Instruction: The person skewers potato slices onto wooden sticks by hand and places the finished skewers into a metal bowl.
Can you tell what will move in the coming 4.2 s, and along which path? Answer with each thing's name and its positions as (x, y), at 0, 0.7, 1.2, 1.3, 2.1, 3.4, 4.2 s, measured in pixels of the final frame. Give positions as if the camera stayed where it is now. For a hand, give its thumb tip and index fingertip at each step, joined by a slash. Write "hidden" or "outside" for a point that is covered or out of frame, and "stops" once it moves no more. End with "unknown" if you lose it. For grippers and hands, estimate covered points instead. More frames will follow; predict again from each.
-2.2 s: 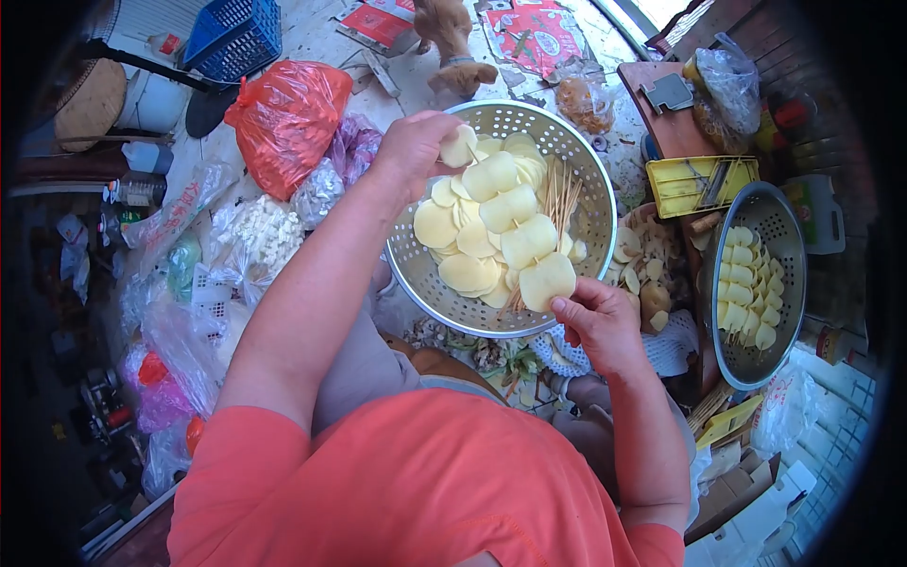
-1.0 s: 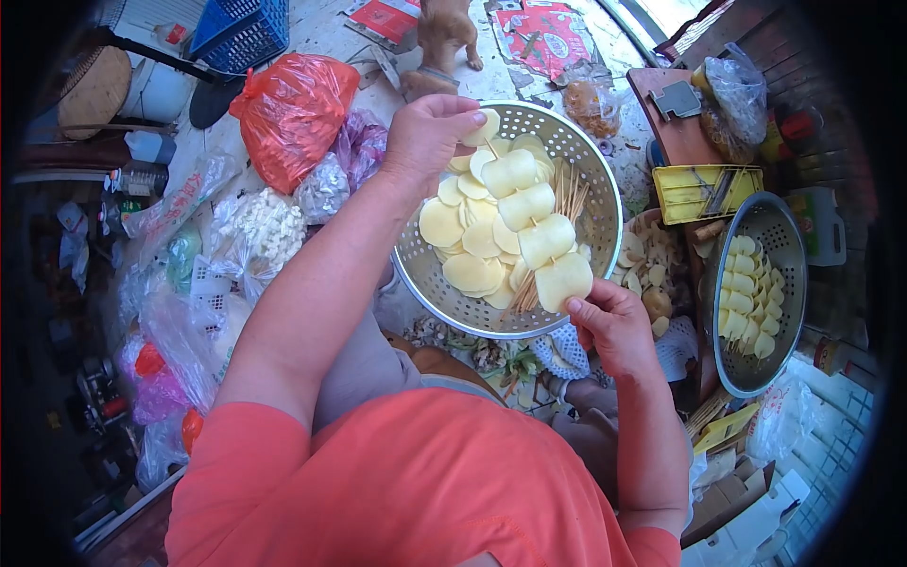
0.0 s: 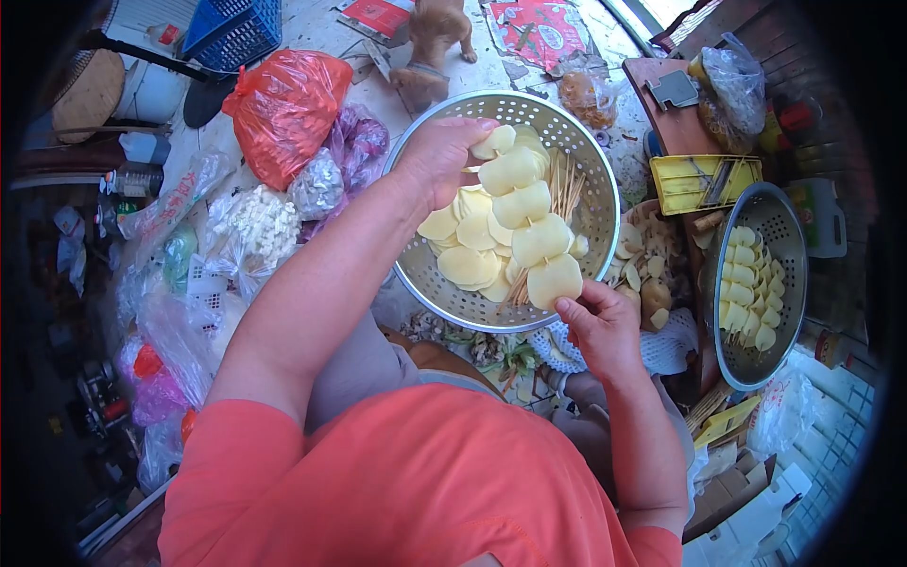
wooden skewer with potato slices: (530, 221) (554, 207) (570, 213) (578, 212) (774, 307) hidden hidden
wooden skewer with potato slices: hidden hidden hidden hidden hidden (577, 203) (542, 228)
potato slice: (495, 142) (534, 143) (559, 144) (568, 143) (787, 274) hidden hidden
left hand: (492, 123)/(498, 130) (528, 144)/(525, 142) (573, 197)/(569, 182) (586, 213)/(580, 183) (600, 188)/(584, 162) (498, 223)/(493, 205) (501, 128)/(495, 117)
right hand: (558, 301)/(554, 291) (571, 284)/(567, 274) (574, 291)/(569, 281) (578, 292)/(573, 282) (765, 322)/(763, 328) (573, 260)/(579, 261) (569, 301)/(569, 297)

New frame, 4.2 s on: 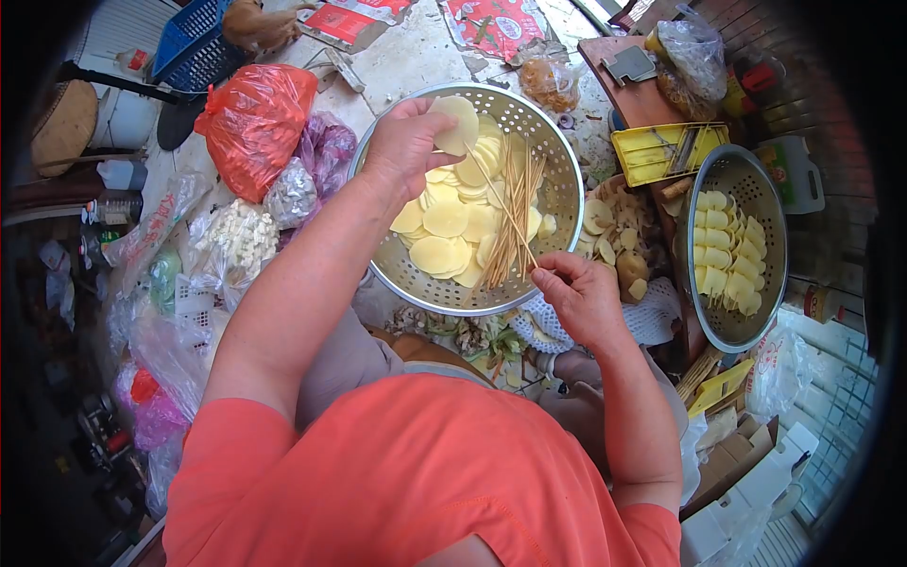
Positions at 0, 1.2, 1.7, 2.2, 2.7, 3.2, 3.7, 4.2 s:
wooden skewer with potato slices: (503, 208) (505, 180) (505, 193) (483, 194) (493, 199) (506, 193) (524, 192) (510, 200)
potato slice: (453, 125) (530, 237) (531, 246) (521, 257) (524, 254) (528, 241) (542, 240) (538, 258)
potato slice: hidden hidden hidden (427, 110) (448, 129) (513, 202) (527, 200) (519, 218)
left hand: (454, 118)/(447, 109) (512, 208)/(510, 199) (450, 198)/(448, 187) (423, 101)/(421, 94) (437, 111)/(439, 107) (506, 179)/(503, 183) (467, 218)/(474, 206) (458, 117)/(458, 108)
right hand: (537, 276)/(537, 273) (535, 258)/(535, 249) (535, 265)/(535, 260) (528, 273)/(527, 268) (530, 272)/(530, 267) (532, 257)/(531, 252) (546, 257)/(547, 254) (544, 274)/(543, 272)

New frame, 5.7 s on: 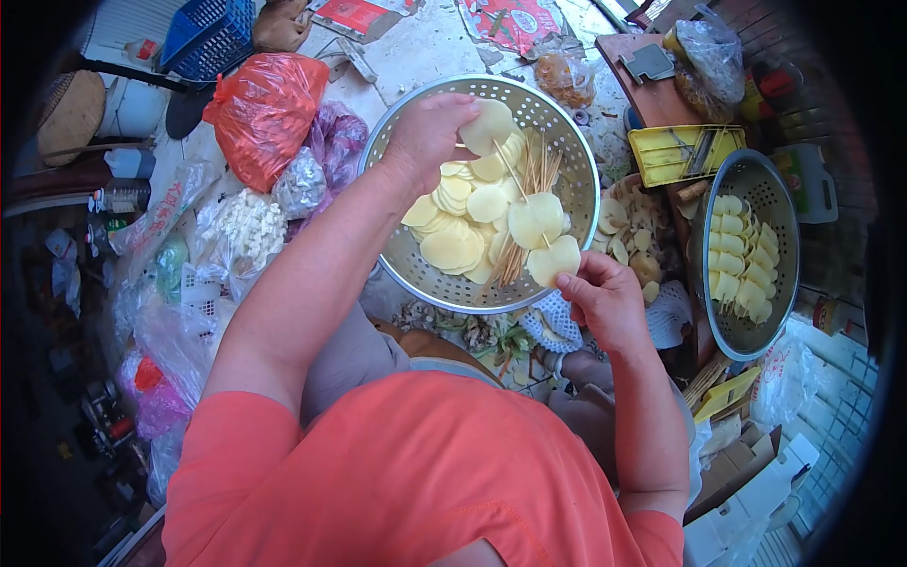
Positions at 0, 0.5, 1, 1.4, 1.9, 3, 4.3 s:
wooden skewer with potato slices: (526, 200) (525, 196) (548, 191) (539, 200) (518, 198) (528, 193) (553, 181)
potato slice: (553, 261) (546, 257) (566, 250) (561, 259) (549, 260) (549, 255) (569, 239)
potato slice: (536, 220) (532, 215) (553, 206) (546, 217) (530, 218) (535, 214) (558, 198)
potato slice: (486, 126) (511, 160) (538, 163) (527, 175) (508, 175) (519, 172) (549, 163)
potato slice: hidden hidden hidden hidden (462, 104) (506, 140) (538, 134)
left hand: (478, 108)/(481, 105) (500, 134)/(500, 139) (484, 190)/(473, 173) (485, 166)/(479, 159) (460, 101)/(453, 89) (504, 120)/(499, 120) (432, 157)/(429, 155)
right hand: (557, 278)/(557, 272) (550, 277)/(550, 270) (571, 265)/(569, 257) (568, 276)/(566, 269) (557, 276)/(556, 270) (554, 273)/(553, 265) (571, 256)/(569, 247)

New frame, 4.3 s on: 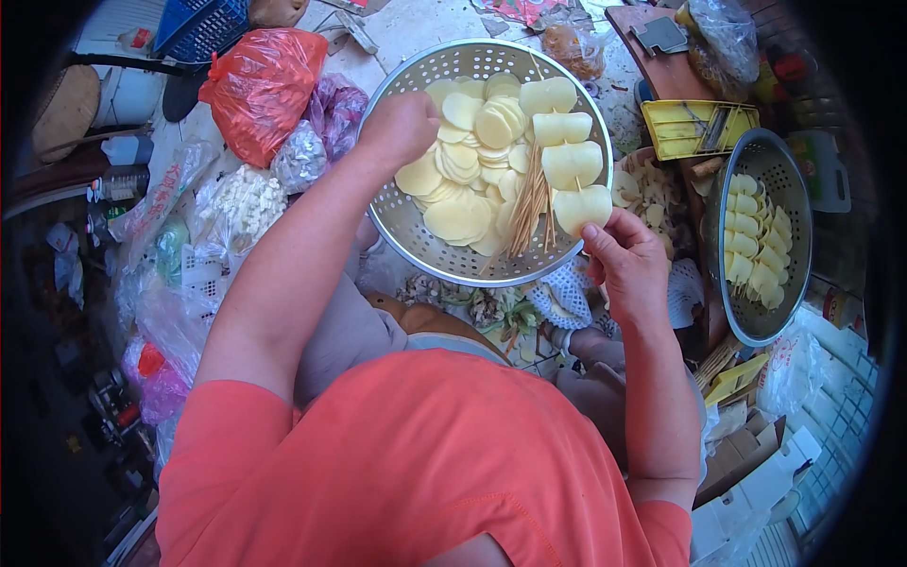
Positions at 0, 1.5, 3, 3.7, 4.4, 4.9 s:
wooden skewer with potato slices: (565, 146) (561, 154) (525, 150) (534, 149) (553, 164) (553, 199)
potato slice: (582, 208) (581, 217) (556, 225) (562, 222) (565, 232) (560, 257)
potato slice: (571, 164) (568, 172) (539, 183) (547, 178) (558, 190) (557, 221)
potato slice: (561, 128) (556, 137) (525, 147) (532, 142) (551, 154) (549, 187)
potato slice: (548, 96) (541, 106) (506, 113) (517, 114) (542, 126) (542, 159)
potato slice: hidden hidden (482, 68) (507, 89) (537, 99) (538, 130)
left hand: (436, 123)/(432, 121) (465, 110)/(458, 96) (468, 49)/(472, 51) (497, 70)/(497, 77) (543, 143)/(544, 131) (557, 216)/(542, 155)
right hand: (585, 227)/(583, 217) (587, 235)/(586, 230) (563, 246)/(562, 237) (567, 243)/(566, 238) (567, 253)/(566, 244) (565, 275)/(564, 264)

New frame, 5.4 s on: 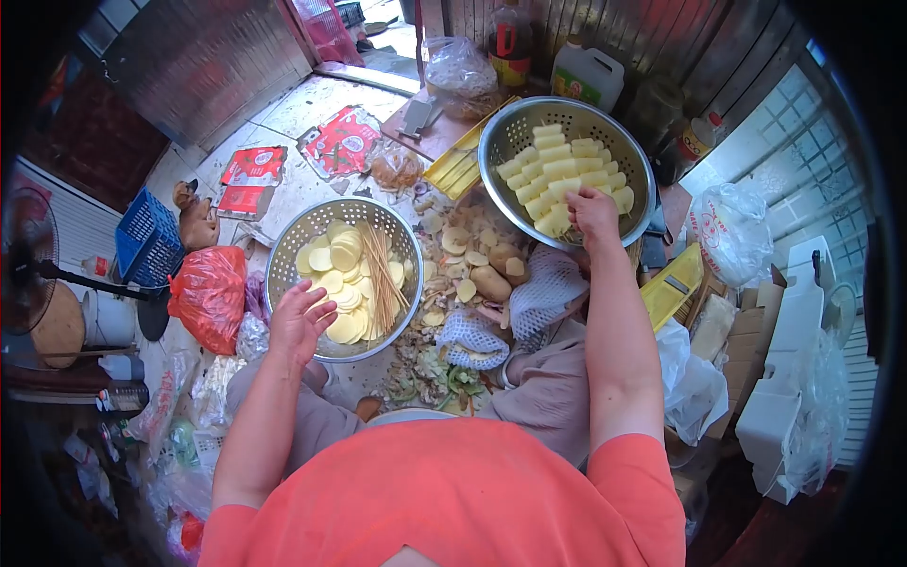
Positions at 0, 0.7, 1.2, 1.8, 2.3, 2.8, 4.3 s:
wooden skewer with potato slices: hidden hidden hidden (372, 249) (338, 279) (335, 279) (320, 255)
left hand: (316, 292)/(310, 282) (304, 277)/(300, 269) (320, 280)/(314, 276) (337, 325)/(335, 317) (298, 255)/(298, 249) (292, 246)/(293, 242) (300, 241)/(305, 240)
right hand: (563, 195)/(562, 195) (450, 252)/(454, 247) (391, 283)/(401, 282) (395, 282)/(402, 281) (371, 311)/(376, 307) (369, 308)/(373, 305) (352, 287)/(354, 284)

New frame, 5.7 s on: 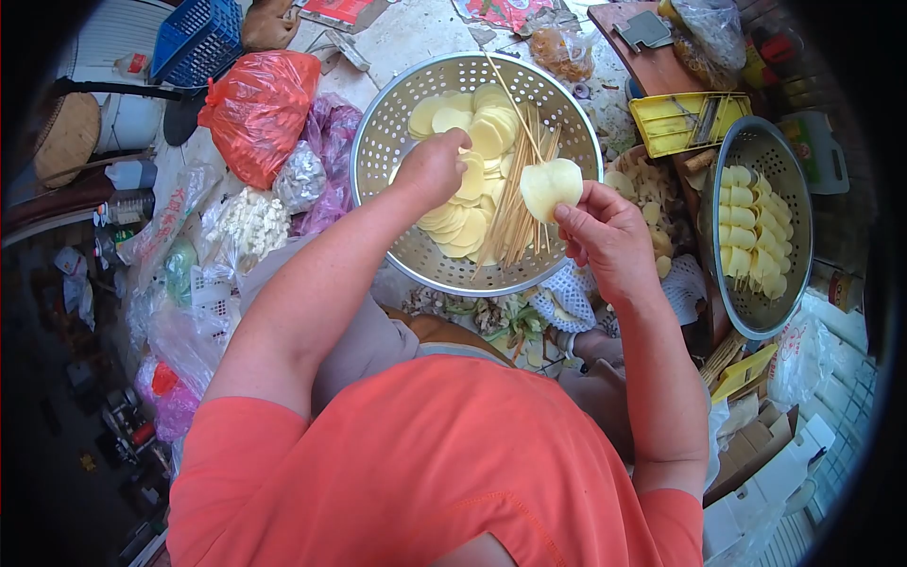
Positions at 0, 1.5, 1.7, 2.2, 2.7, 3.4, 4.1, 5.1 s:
wooden skewer with potato slices: (529, 137) (494, 162) (496, 161) (496, 169) (520, 151) (523, 164) (506, 167) (524, 153)
potato slice: (551, 189) (541, 225) (546, 224) (536, 223) (549, 203) (553, 215) (548, 226) (552, 207)
potato slice: hidden (424, 84) (432, 83) (445, 100) (528, 162) (532, 175) (523, 187) (535, 169)
potato slice: hidden hidden hidden hidden hidden hidden (438, 78) (519, 138)
left hand: (461, 166)/(462, 151) (421, 72)/(419, 66) (427, 74)/(428, 69) (430, 77)/(437, 78) (508, 132)/(500, 143) (468, 150)/(468, 146) (430, 66)/(426, 61) (498, 118)/(489, 124)
right hand: (558, 207)/(559, 204) (552, 244)/(552, 236) (555, 241)/(555, 235) (546, 241)/(547, 236) (555, 220)/(554, 215) (563, 230)/(560, 224) (556, 243)/(554, 236) (559, 225)/(556, 217)

